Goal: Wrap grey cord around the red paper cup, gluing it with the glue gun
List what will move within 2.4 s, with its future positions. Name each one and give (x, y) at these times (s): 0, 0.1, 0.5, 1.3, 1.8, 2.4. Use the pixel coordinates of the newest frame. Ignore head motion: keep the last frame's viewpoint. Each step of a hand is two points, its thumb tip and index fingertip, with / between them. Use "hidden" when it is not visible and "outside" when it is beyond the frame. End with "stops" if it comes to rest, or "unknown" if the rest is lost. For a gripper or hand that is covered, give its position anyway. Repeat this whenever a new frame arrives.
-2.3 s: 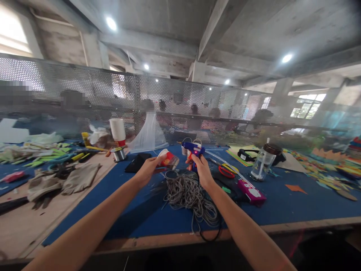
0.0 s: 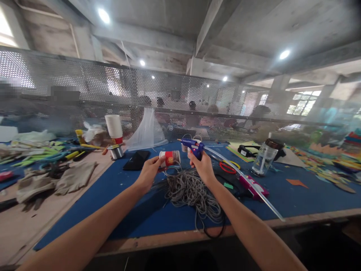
red paper cup partly wrapped in grey cord: (170, 158) (169, 157) (164, 155) (166, 156) (166, 156) (160, 152)
blue hot glue gun: (193, 146) (191, 147) (190, 150) (189, 152) (187, 154) (185, 157)
left hand: (165, 155)/(167, 158) (164, 155)/(166, 158) (160, 158)/(161, 155) (162, 157)/(163, 155) (163, 157)/(163, 156) (160, 154)/(159, 153)
right hand: (188, 153)/(188, 152) (186, 154)/(185, 154) (184, 157)/(183, 157) (181, 158)/(180, 160) (178, 162)/(178, 162) (177, 163)/(178, 165)

